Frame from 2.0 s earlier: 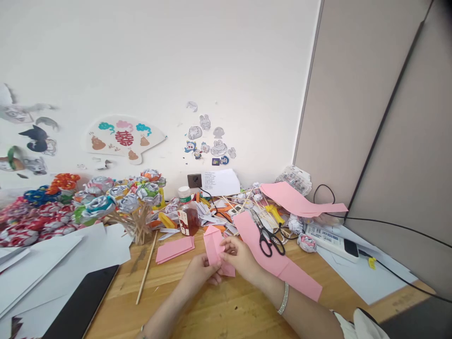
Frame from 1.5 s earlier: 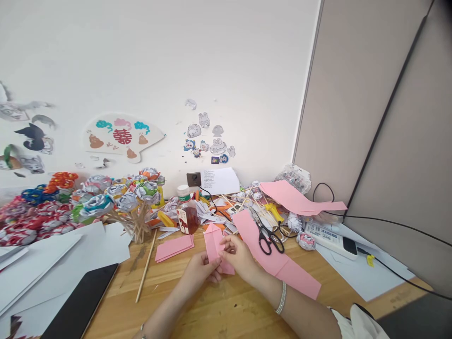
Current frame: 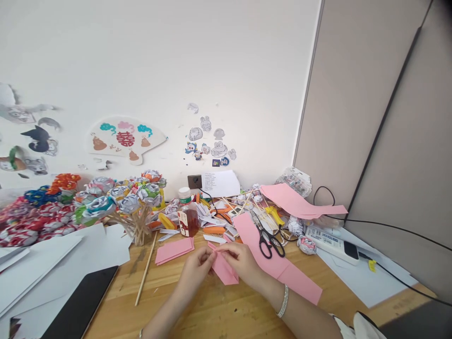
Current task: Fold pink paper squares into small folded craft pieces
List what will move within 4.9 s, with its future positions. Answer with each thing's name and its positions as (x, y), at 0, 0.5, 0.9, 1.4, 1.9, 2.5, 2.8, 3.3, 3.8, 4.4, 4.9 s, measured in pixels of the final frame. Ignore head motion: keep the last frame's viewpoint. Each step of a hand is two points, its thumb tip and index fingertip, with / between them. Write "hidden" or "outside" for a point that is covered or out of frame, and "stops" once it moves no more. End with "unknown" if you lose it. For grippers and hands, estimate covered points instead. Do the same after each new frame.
pink paper folded into a narrow pointed strip: (223, 266) (225, 269) (226, 269) (224, 260) (218, 251) (219, 249) (220, 250) (217, 256) (221, 258) stops
left hand: (219, 252)/(217, 259) (219, 252)/(218, 261) (221, 255)/(219, 265) (216, 250)/(213, 257) (211, 245)/(209, 247) (211, 247)/(210, 242) (212, 248)/(213, 243) (212, 246)/(213, 248) (218, 251)/(217, 254) (219, 251)/(215, 256) (219, 256)/(217, 265)
right hand: (223, 254)/(215, 250) (221, 255)/(217, 255) (221, 254)/(217, 248) (226, 245)/(221, 249) (227, 245)/(228, 252) (228, 243)/(222, 239) (229, 243)/(224, 242) (227, 248)/(222, 247) (227, 247)/(222, 250) (226, 248)/(224, 251) (221, 256)/(220, 257)

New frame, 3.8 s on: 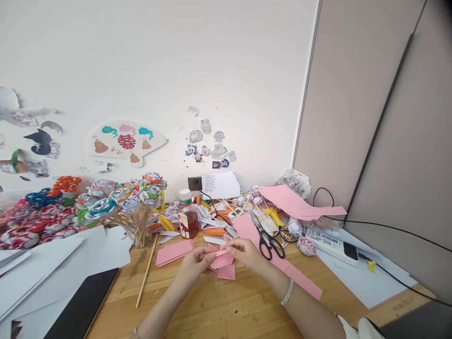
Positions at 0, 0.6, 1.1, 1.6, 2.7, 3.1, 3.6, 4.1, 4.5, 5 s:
pink paper folded into a narrow pointed strip: (221, 259) (220, 258) (221, 262) (223, 263) (222, 264) (218, 264) (219, 267) (220, 269) (221, 262) (223, 262)
left hand: (219, 253)/(218, 256) (219, 252)/(216, 258) (220, 257)/(217, 266) (223, 257)/(217, 266) (220, 260)/(216, 272) (222, 256)/(217, 271) (224, 258)/(219, 274) (223, 261)/(218, 277) (221, 258)/(216, 272) (221, 259)/(217, 269)
right hand: (227, 249)/(222, 251) (226, 249)/(224, 253) (221, 257)/(220, 258) (222, 256)/(221, 261) (226, 256)/(225, 263) (223, 267)/(221, 255) (222, 260)/(220, 259) (224, 258)/(224, 264) (228, 248)/(229, 255) (228, 247)/(227, 248)

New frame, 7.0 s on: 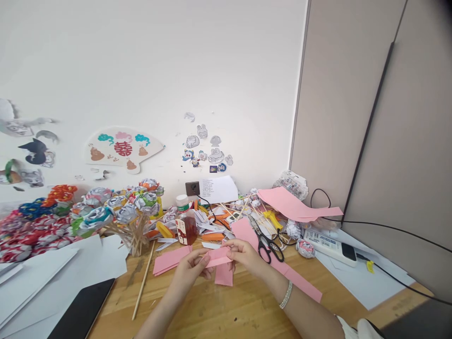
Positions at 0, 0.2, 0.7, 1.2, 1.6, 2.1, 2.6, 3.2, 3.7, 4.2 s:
pink paper folded into a narrow pointed strip: (218, 256) (218, 255) (219, 257) (217, 260) (219, 261) (218, 264) stops
left hand: (212, 256)/(213, 253) (211, 255)/(211, 250) (213, 256)/(216, 254) (211, 255)/(214, 256) (215, 257)/(217, 258) (218, 260)/(220, 263) (220, 263)/(220, 262) (221, 262)/(219, 267) stops
right hand: (226, 254)/(221, 247) (226, 253)/(221, 247) (227, 253)/(222, 250) (226, 255)/(220, 255) (226, 254)/(219, 254) (221, 260)/(221, 264) (222, 260)/(223, 267) stops

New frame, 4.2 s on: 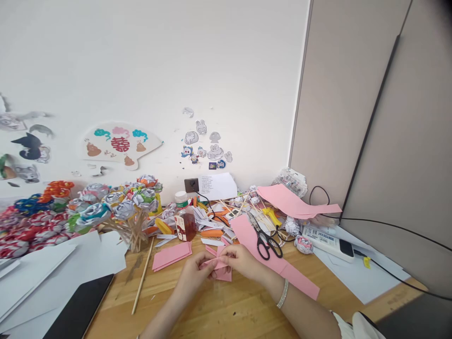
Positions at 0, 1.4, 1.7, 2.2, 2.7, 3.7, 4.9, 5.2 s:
left hand: (220, 260)/(218, 264) (216, 257)/(217, 249) (219, 259)/(218, 252) (215, 257)/(218, 252) (212, 253)/(216, 250) (216, 260)/(219, 262) (210, 251)/(208, 258) (207, 248)/(206, 257)
right hand: (219, 259)/(219, 265) (220, 258)/(222, 265) (220, 259)/(218, 263) (225, 254)/(218, 253) (221, 257)/(215, 256) (221, 261)/(220, 260) (217, 263)/(218, 266) (215, 263)/(216, 266)

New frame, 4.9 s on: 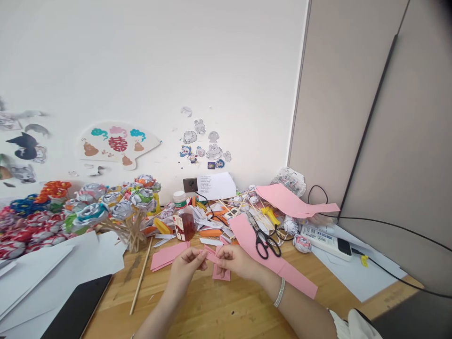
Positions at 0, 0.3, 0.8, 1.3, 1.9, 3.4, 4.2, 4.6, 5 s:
pink paper folded into a narrow pointed strip: (212, 257) (211, 257) (209, 258) (208, 257) (209, 249) (207, 261) (208, 266) (210, 271) (203, 260)
left hand: (209, 251)/(206, 258) (206, 247)/(204, 257) (203, 246)/(202, 257) (201, 245)/(200, 255) (211, 251)/(210, 249) (206, 249)/(203, 272) (215, 256)/(205, 287) (203, 249)/(200, 277) (193, 242)/(194, 266)
right hand: (215, 262)/(217, 266) (214, 262)/(215, 265) (213, 262)/(215, 269) (214, 263)/(216, 268) (218, 256)/(222, 269) (214, 265)/(224, 280) (214, 268)/(225, 285) (212, 274)/(222, 288) (214, 266)/(221, 281)

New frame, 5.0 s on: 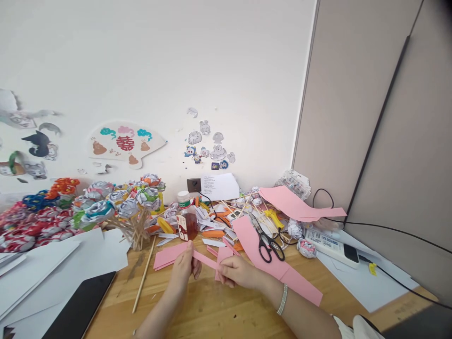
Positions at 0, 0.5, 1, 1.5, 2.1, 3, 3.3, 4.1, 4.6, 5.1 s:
pink paper folded into a narrow pointed strip: (206, 261) (197, 251) (197, 249) (218, 255) (222, 264) (222, 264) (222, 264) hidden hidden hidden
pink paper rectangle: (225, 265) (224, 266) (232, 244) (233, 237) (221, 248) (210, 256) (214, 264) (220, 269) stops
left hand: (197, 242)/(197, 267) (186, 235)/(196, 250) (205, 264)/(212, 256) (217, 269)/(224, 259) (214, 253)/(216, 254) (206, 245)/(217, 248) (218, 254)/(222, 260) (225, 262)/(223, 272) stops
right hand: (217, 267)/(223, 283) (220, 291)/(220, 263) (237, 241)/(234, 247) (242, 232)/(242, 242) (233, 238)/(228, 240) (220, 260)/(210, 257) (223, 251)/(218, 241) (221, 252)/(222, 259) stops

